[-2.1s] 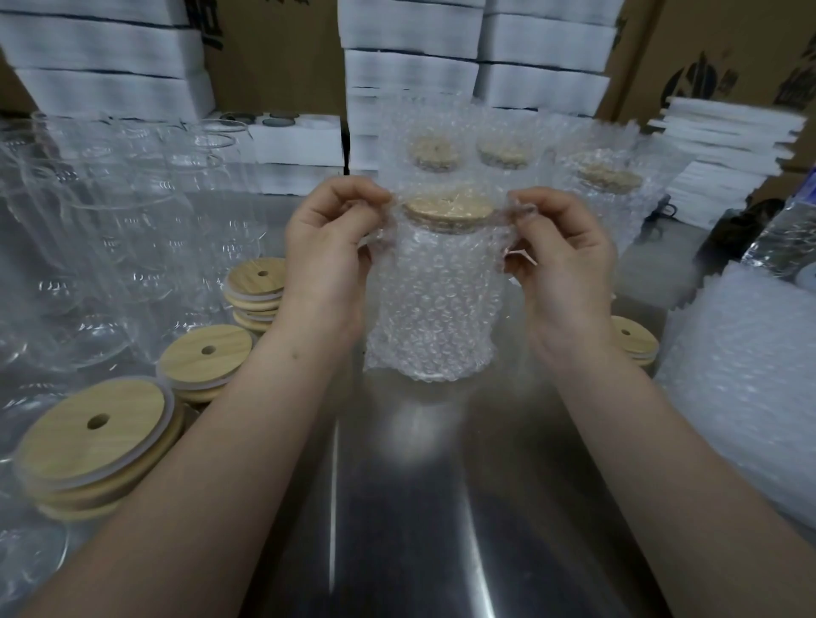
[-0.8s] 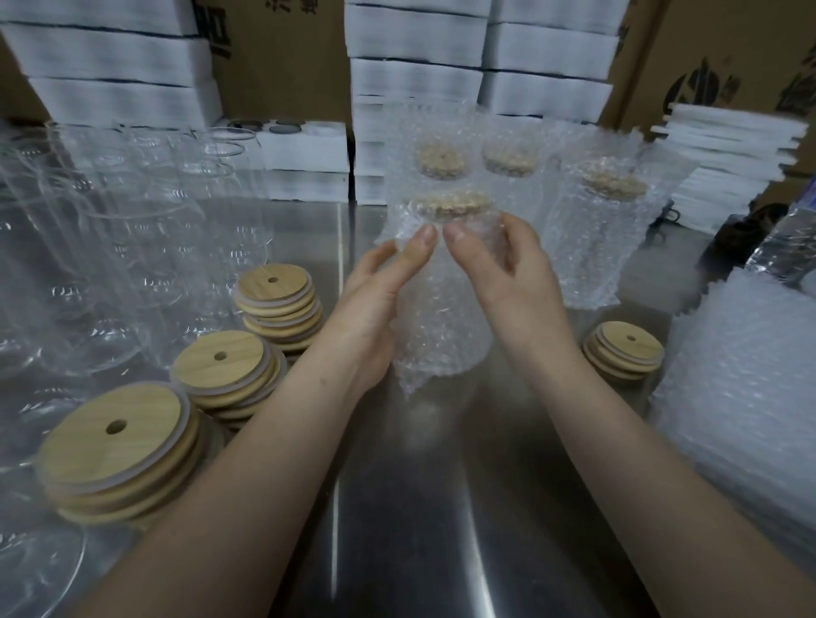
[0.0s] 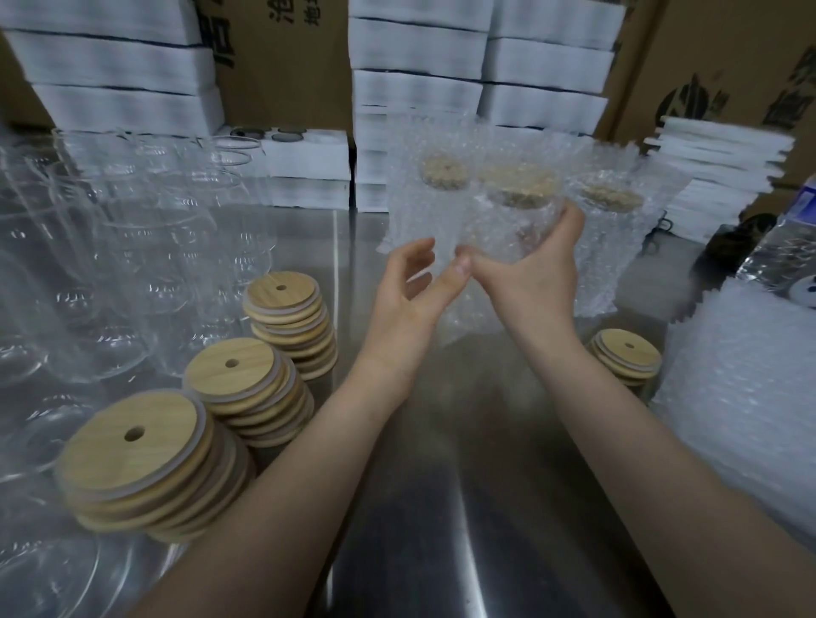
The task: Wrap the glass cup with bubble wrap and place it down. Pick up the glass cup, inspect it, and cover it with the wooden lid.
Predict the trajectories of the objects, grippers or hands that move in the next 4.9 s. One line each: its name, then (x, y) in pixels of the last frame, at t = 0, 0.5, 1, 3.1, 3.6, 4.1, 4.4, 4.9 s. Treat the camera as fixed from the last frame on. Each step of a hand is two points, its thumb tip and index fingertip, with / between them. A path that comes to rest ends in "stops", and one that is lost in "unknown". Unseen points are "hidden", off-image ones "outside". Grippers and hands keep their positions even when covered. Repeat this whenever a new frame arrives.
bubble-wrapped glass cup with wooden lid: (507, 248) (524, 235) (531, 240) stops
clear glass cup: hidden hidden hidden (328, 145) (481, 287) (459, 307) (456, 307) (445, 298)
left hand: (469, 259)/(438, 239) (453, 316)/(460, 312) (452, 321)/(462, 317) (404, 314)/(422, 308) (381, 303)/(397, 295) (345, 293)/(361, 285) (378, 274)/(386, 275) (474, 307)/(421, 260)
right hand: (458, 242)/(547, 197) (489, 228)/(573, 214) (496, 227)/(582, 213) (374, 104)/(408, 98) (529, 232)/(501, 243) (491, 253)/(469, 260) (491, 249)/(466, 259) (474, 248)/(462, 241)

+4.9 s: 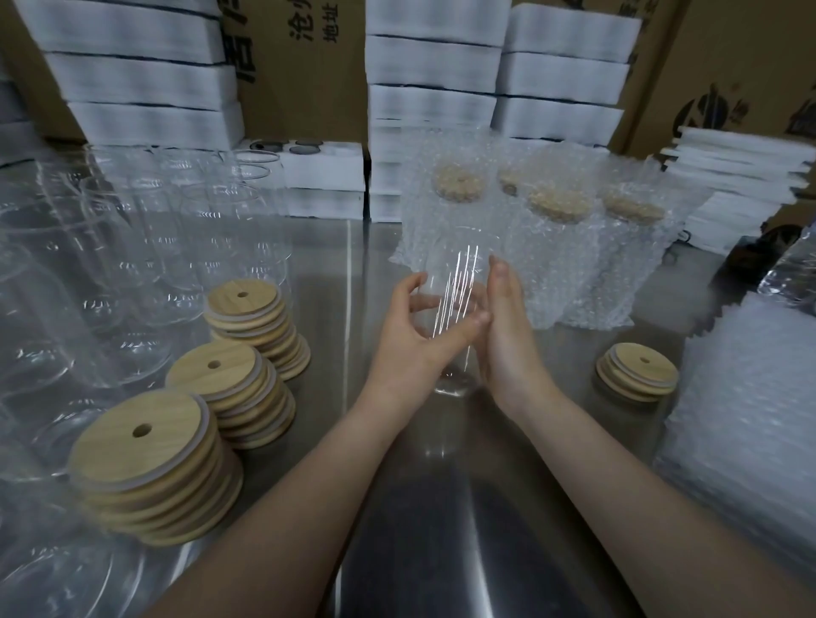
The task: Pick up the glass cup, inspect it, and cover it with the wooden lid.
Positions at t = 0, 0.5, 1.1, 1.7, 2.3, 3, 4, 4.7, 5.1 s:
left hand: (485, 320)/(433, 271) (444, 289)/(449, 291) (465, 284)/(429, 237) (450, 273)/(456, 260) (438, 271)/(436, 254) (412, 261)/(440, 262) (454, 265)/(426, 256) (389, 264)/(423, 249) (445, 281)/(427, 241)
right hand: (486, 260)/(474, 253) (495, 267)/(454, 260) (484, 257)/(455, 265) (492, 265)/(466, 261) (485, 257)/(469, 265) (486, 268)/(460, 269) (485, 255)/(452, 271) (494, 255)/(459, 256) (495, 244)/(473, 231)

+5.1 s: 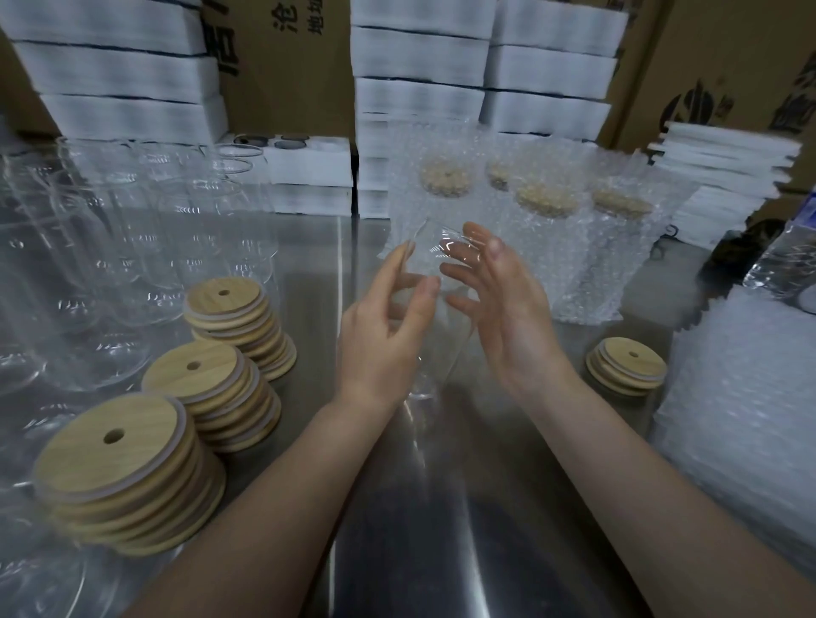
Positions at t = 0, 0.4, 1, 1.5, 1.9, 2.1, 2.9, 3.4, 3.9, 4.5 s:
clear glass cup: (431, 306) (438, 289) (445, 297) (426, 278) (428, 282) (435, 287) (395, 289) (400, 291) stops
left hand: (431, 277)/(414, 236) (483, 338)/(425, 227) (468, 337)/(441, 245) (467, 321)/(389, 227) (470, 320)/(398, 226) (470, 324)/(415, 228) (380, 238)/(382, 254) (347, 242)/(414, 268) (381, 245)/(430, 270) (355, 246)/(430, 271)
right hand: (482, 238)/(461, 225) (456, 262)/(469, 233) (482, 245)/(485, 261) (474, 255)/(444, 225) (431, 290)/(454, 234) (427, 277)/(471, 241) (432, 291)/(435, 263) (378, 358)/(401, 245) (410, 290)/(416, 245) (389, 355)/(408, 255)

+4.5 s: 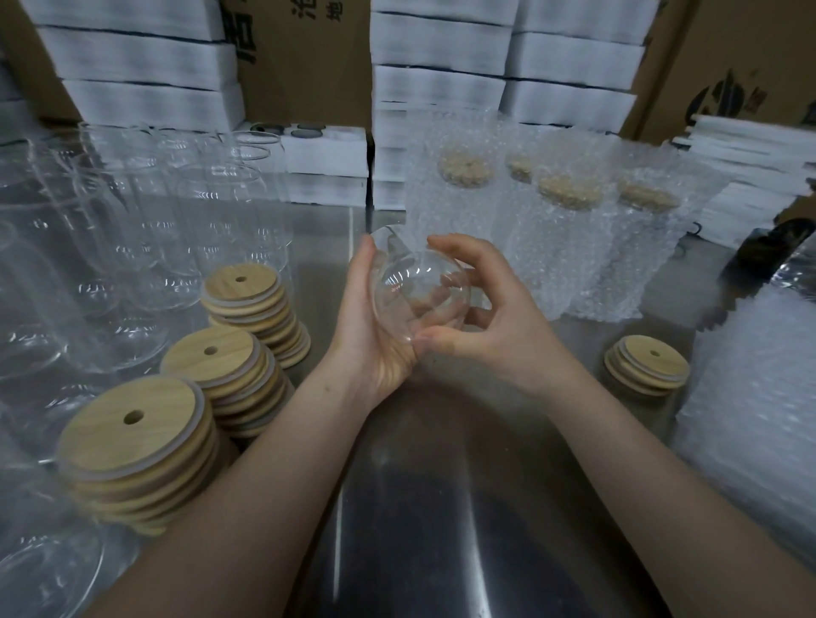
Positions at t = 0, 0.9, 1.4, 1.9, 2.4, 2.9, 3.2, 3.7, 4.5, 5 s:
clear glass cup: (416, 287) (422, 286) (411, 265) (412, 266) (409, 269) (395, 268) (407, 276) (409, 268) stops
round wooden lid: (655, 357) (655, 357) (655, 357) (655, 357) (655, 357) (649, 355) (647, 355) (578, 315) (518, 313) (508, 302)
left hand: (373, 235)/(449, 262) (372, 240)/(440, 266) (420, 243)/(415, 250) (356, 252)/(400, 250) (345, 250)/(382, 246) (418, 254)/(393, 247) (453, 282)/(379, 234) (448, 289)/(375, 237) (511, 325)/(510, 241) (507, 316)/(520, 278)
right hand: (406, 346)/(428, 244) (475, 265)/(456, 252) (420, 304)/(444, 233) (413, 319)/(442, 236) (449, 280)/(445, 252) (568, 332)/(608, 322) (610, 353)/(614, 332) (559, 277)/(554, 310) (495, 250)/(467, 266) (515, 263)/(462, 271)

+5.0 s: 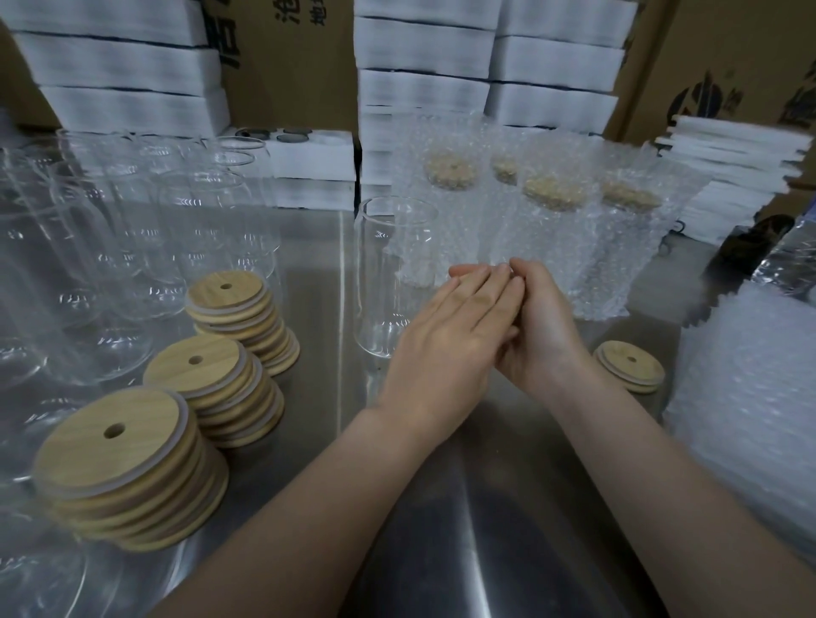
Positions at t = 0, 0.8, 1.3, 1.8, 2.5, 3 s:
clear glass cup: (390, 276) (390, 276) (390, 276) (390, 276) (394, 277) (424, 281)
round wooden lid: (490, 304) (476, 288) (462, 306) (471, 310) (500, 264) (524, 242)
left hand: (494, 318)/(507, 280) (483, 310)/(462, 238) (478, 284)/(459, 268) (442, 264)/(454, 250) (444, 298)/(350, 246) (440, 321)/(398, 234)
right hand: (502, 265)/(449, 274) (494, 250)/(455, 279) (476, 258)/(441, 296) (471, 253)/(422, 305) (516, 242)/(486, 228) (526, 237)/(530, 183)

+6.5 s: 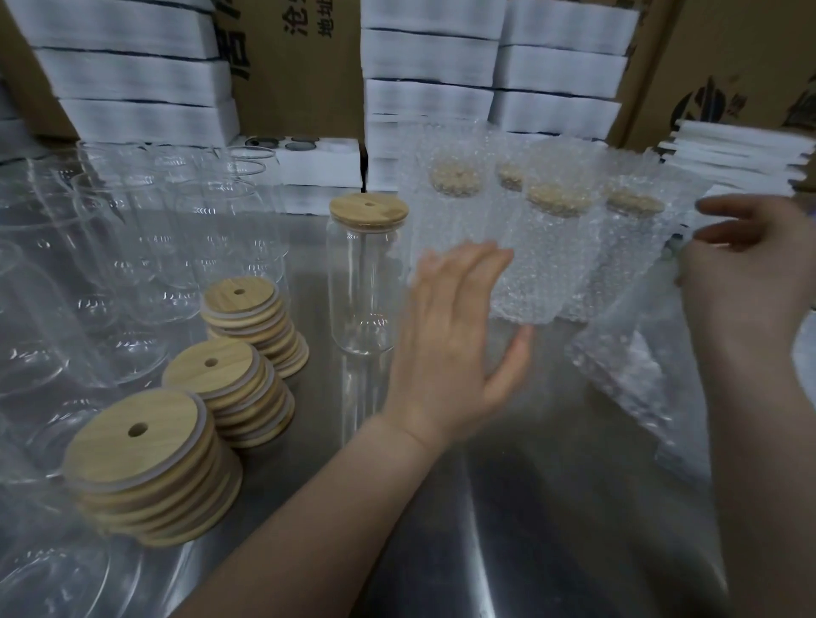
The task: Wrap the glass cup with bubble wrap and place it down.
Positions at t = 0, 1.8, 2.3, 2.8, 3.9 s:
clear glass cup: (366, 280) (366, 280) (366, 280) (382, 252) (499, 251)
round wooden lid: (369, 209) (369, 209) (369, 209) (406, 178) (557, 176)
bubble wrap bag: hidden (482, 322) (483, 349) (523, 338) (472, 321)

